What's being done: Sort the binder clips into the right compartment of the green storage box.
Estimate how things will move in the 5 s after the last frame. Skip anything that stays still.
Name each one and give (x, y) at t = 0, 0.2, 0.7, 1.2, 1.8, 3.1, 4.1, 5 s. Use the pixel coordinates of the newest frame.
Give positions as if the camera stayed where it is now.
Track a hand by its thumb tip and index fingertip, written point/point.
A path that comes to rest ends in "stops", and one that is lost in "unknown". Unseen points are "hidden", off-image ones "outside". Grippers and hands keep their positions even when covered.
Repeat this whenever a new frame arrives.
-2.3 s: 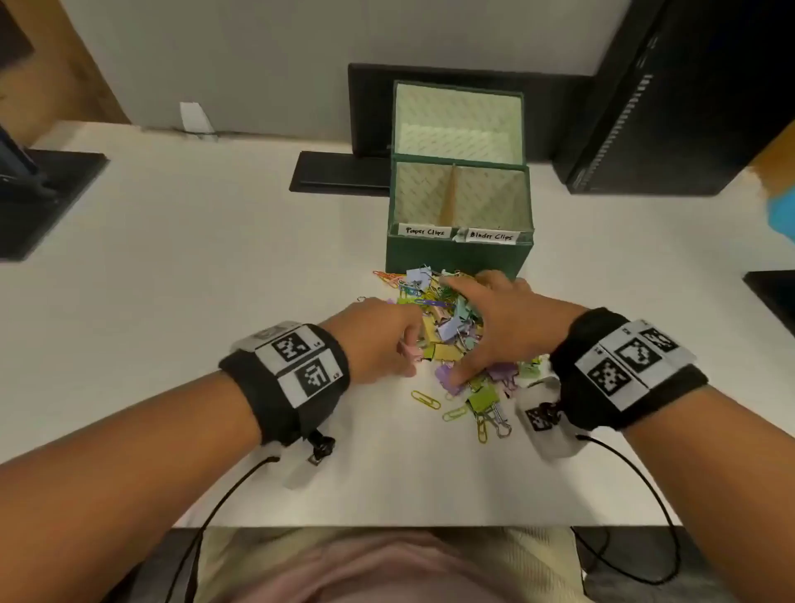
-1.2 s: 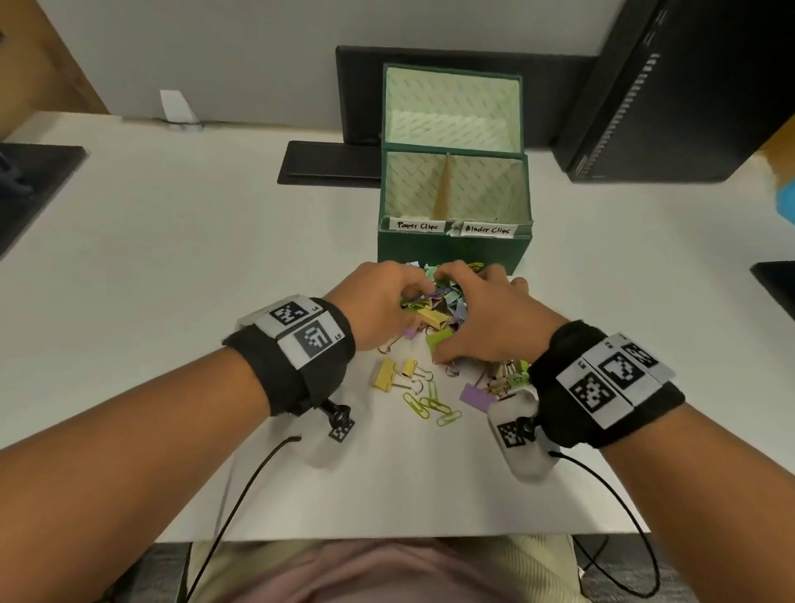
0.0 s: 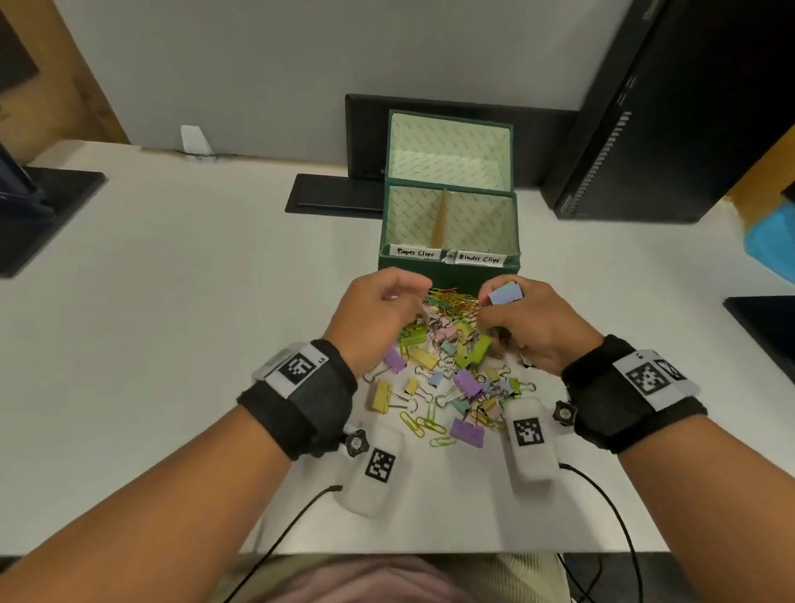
handful of mixed clips: (497, 326) (493, 309) (411, 318) (418, 312) (370, 288) (389, 310) (418, 314) (415, 318)
mint green binder clip: hidden hidden hidden (414, 290) (364, 270) hidden (417, 279) (491, 185)
yellow binder clip: hidden hidden hidden (440, 333) (394, 303) hidden (432, 342) (431, 351)
light blue binder clip: (506, 293) (498, 268) (408, 333) (396, 331) (353, 307) (383, 331) (403, 335) (403, 343)
small purple binder clip: hidden hidden hidden (440, 303) (389, 280) hidden hidden (442, 312)
left hand: (415, 296)/(432, 284) (436, 280)/(460, 295) (430, 304)/(436, 288) (398, 281)/(438, 275) (351, 267)/(391, 259) (381, 280)/(420, 281) (413, 276)/(446, 281) (410, 286)/(447, 284)
right hand: (478, 328)/(480, 302) (464, 302)/(468, 276) (405, 343)/(378, 301) (446, 273)/(451, 237) (406, 309)/(439, 275) (389, 319)/(368, 278) (422, 269)/(415, 267) (504, 192)/(493, 175)

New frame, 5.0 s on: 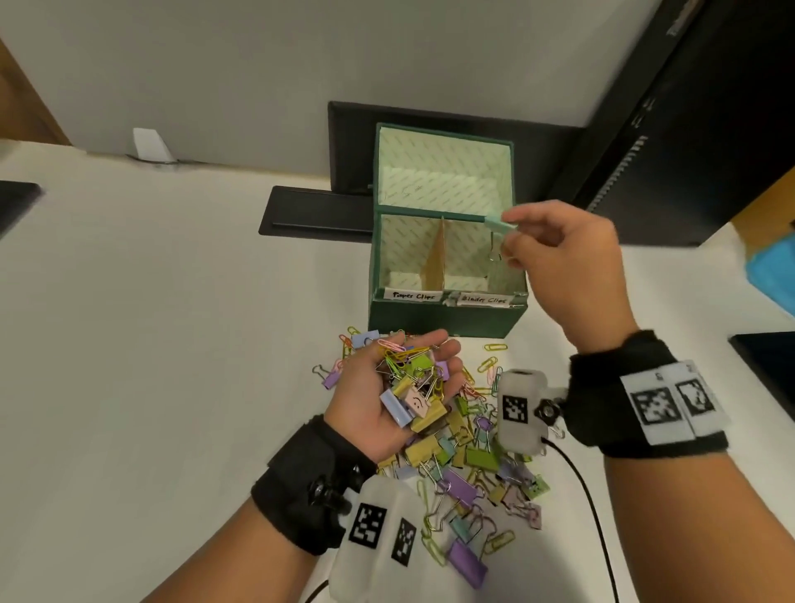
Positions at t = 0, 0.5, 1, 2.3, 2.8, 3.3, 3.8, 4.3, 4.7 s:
handful of mixed clips: (410, 377) (395, 366) (387, 360) (383, 349) (387, 353) (385, 351) (380, 350) (393, 360) (398, 363)
yellow binder clip: (429, 416) (417, 406) (413, 404) (409, 377) (477, 257) hidden hidden hidden hidden
light blue binder clip: (396, 407) (387, 397) (384, 390) (374, 378) (383, 397) (380, 394) (379, 394) (440, 278) (496, 235)
small purple binder clip: (441, 370) hidden hidden (413, 341) (415, 346) (410, 344) (409, 341) (421, 354) (427, 360)
lime green binder clip: (421, 363) (408, 352) (399, 349) (393, 339) (391, 343) (386, 339) (386, 344) (397, 356) (402, 362)
left hand: (404, 338)/(447, 337) (394, 332)/(434, 332) (389, 331)/(426, 322) (381, 323)/(418, 314) (383, 324)/(418, 314) (380, 319)/(416, 312) (379, 325)/(413, 314) (386, 328)/(424, 322) (394, 332)/(437, 330)
right hand: (515, 236)/(502, 215) (412, 423)/(419, 381) (390, 399)/(390, 365) (419, 391)/(401, 358) (487, 265)/(480, 244) (446, 292)/(438, 278) (384, 408)/(368, 381) (451, 289)/(446, 264) (503, 242)/(502, 224)

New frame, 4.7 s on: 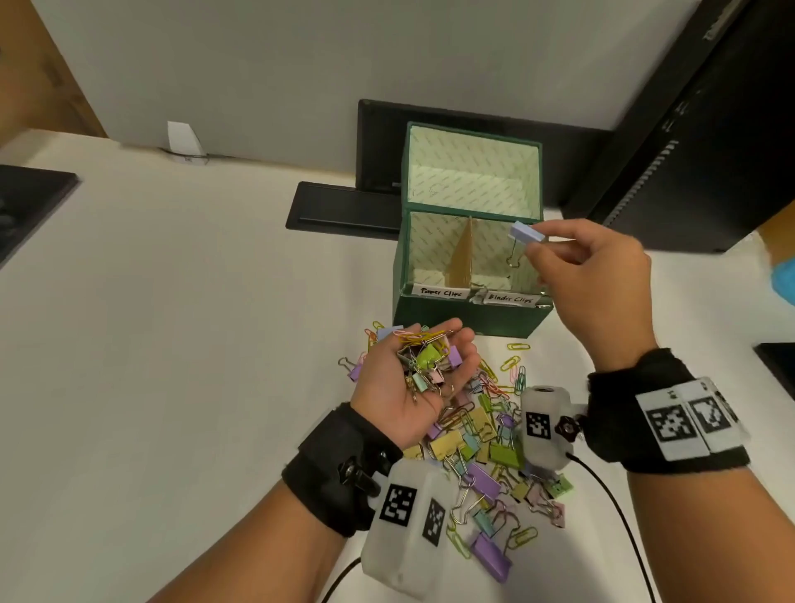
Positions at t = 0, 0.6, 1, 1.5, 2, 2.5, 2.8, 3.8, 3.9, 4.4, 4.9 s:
small purple binder clip: (453, 356) (449, 349) (468, 336) hidden hidden hidden hidden hidden hidden hidden hidden
mint green binder clip: hidden hidden hidden hidden hidden (425, 323) (534, 220) hidden hidden hidden hidden
pink binder clip: hidden hidden (443, 352) (444, 353) (445, 354) (446, 355) (446, 355) (450, 350) (456, 345) (519, 272) (505, 284)
left hand: (421, 327)/(464, 327) (416, 328)/(458, 323) (418, 327)/(461, 325) (420, 326)/(461, 325) (413, 339)/(434, 330) (422, 331)/(453, 320) (422, 326)/(461, 326) (424, 326)/(466, 325) (422, 324)/(468, 322) (423, 324)/(466, 322) (411, 318)/(453, 312)
right hand: (534, 242)/(533, 224) (441, 362)/(448, 348) (456, 343)/(470, 347) (495, 265)/(512, 251) (400, 368)/(393, 344) (439, 323)/(434, 310) (546, 224)/(553, 218) (442, 371)/(431, 336) (444, 373)/(447, 347) (507, 283)/(517, 263) (455, 348)/(473, 369)

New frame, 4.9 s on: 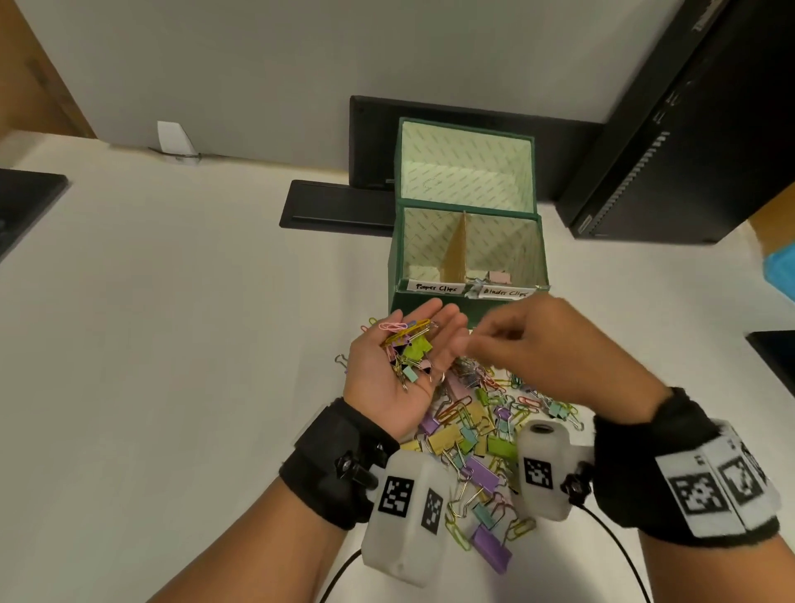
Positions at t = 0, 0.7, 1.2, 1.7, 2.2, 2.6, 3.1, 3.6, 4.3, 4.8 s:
lime green binder clip: (417, 348) (418, 346) (410, 333) (406, 346) (516, 227) hidden hidden hidden hidden hidden
purple binder clip: hidden (401, 349) (405, 349) (408, 349) (411, 348) (410, 347) (411, 343) (522, 205) hidden hidden
small pink binder clip: (424, 364) hidden hidden hidden (418, 364) (416, 362) (416, 363) (415, 363) (465, 299) (505, 248)
right hand: (451, 342)/(469, 363) (454, 342)/(459, 380) (447, 330)/(443, 348) (432, 361)/(439, 358) (543, 228)/(541, 233) (446, 307)/(444, 286) (436, 325)/(422, 324) (555, 206)/(558, 206) (421, 378)/(395, 349) (512, 243)/(512, 237)

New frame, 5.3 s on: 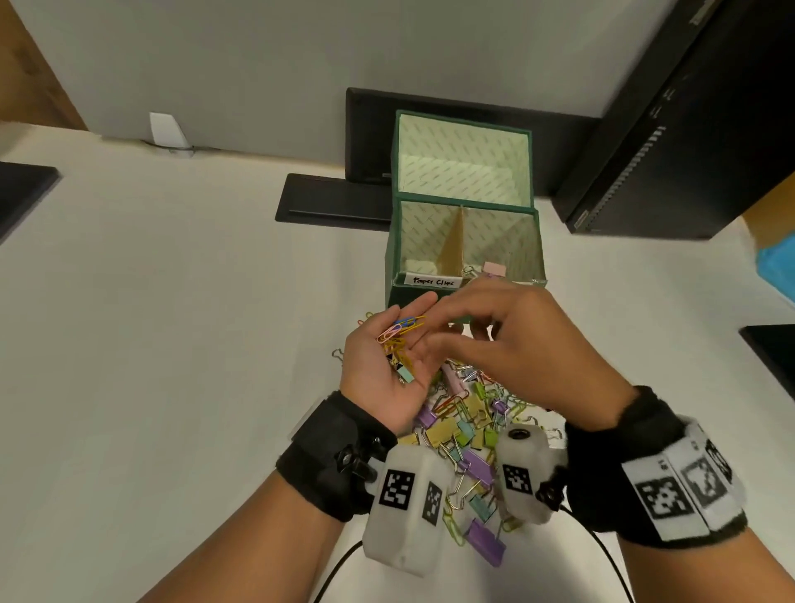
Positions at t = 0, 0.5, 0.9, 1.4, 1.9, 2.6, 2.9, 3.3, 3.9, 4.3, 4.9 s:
handful of mixed clips: (399, 342) (399, 340) (397, 338) (399, 340) (396, 335) (404, 336) (409, 335) (409, 338) (407, 344) (401, 345) (440, 211)
small yellow binder clip: hidden hidden hidden (394, 363) (398, 371) (504, 248) hidden hidden hidden hidden hidden
left hand: (401, 309)/(435, 300) (401, 311)/(437, 302) (399, 309)/(436, 299) (402, 309)/(438, 301) (400, 312)/(437, 300) (405, 310)/(440, 301) (411, 308)/(443, 300) (408, 310)/(443, 305) (398, 297)/(434, 303) stops
right hand: (426, 339)/(418, 328) (418, 371)/(403, 362) (407, 381)/(400, 366) (485, 267)/(499, 251) (404, 380)/(375, 355) (511, 245)/(504, 236) (509, 275)/(525, 221) (432, 340)/(414, 317) (413, 358)/(389, 332) (406, 353)/(378, 334) (438, 221)/(432, 209)

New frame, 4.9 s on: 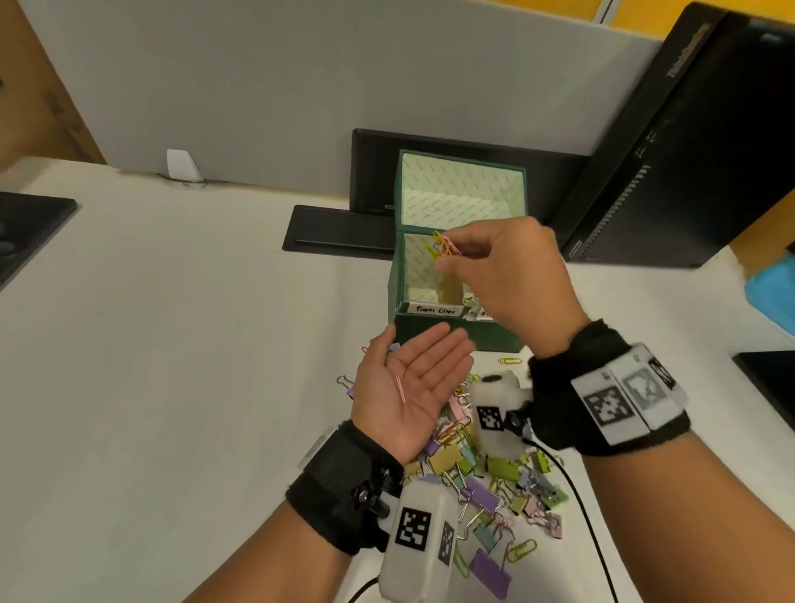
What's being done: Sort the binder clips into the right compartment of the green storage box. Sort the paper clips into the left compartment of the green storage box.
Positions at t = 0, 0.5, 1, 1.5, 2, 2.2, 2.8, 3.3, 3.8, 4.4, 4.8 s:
pile of colorful paper clips and binder clips: (478, 470) (478, 470) (478, 470) (478, 470) (504, 518) (489, 480) (513, 477) (514, 464) (531, 477) (508, 475) (502, 464)
handful of mixed clips: (442, 245) (428, 298) (428, 298) hidden hidden hidden hidden hidden hidden hidden hidden
pink paper clip: (401, 389) (416, 314) (432, 234) hidden hidden hidden hidden hidden hidden hidden hidden
left hand: (399, 324)/(451, 334) (393, 325)/(432, 324) (399, 322)/(443, 327) (427, 325)/(441, 321) (397, 356)/(394, 351) (412, 375)/(386, 342) (419, 523)/(436, 377) (417, 392)/(410, 343) (452, 470)/(431, 434) (437, 477)/(420, 440) (421, 440)/(413, 383)
right hand: (440, 254)/(434, 242) (396, 375)/(389, 372) (434, 226)/(427, 223) (515, 290)/(501, 285) outside/(516, 503) outside/(485, 507) (515, 401)/(543, 393) (546, 576)/(568, 512) (479, 392)/(477, 372) (434, 375)/(435, 358) (451, 365)/(446, 348)

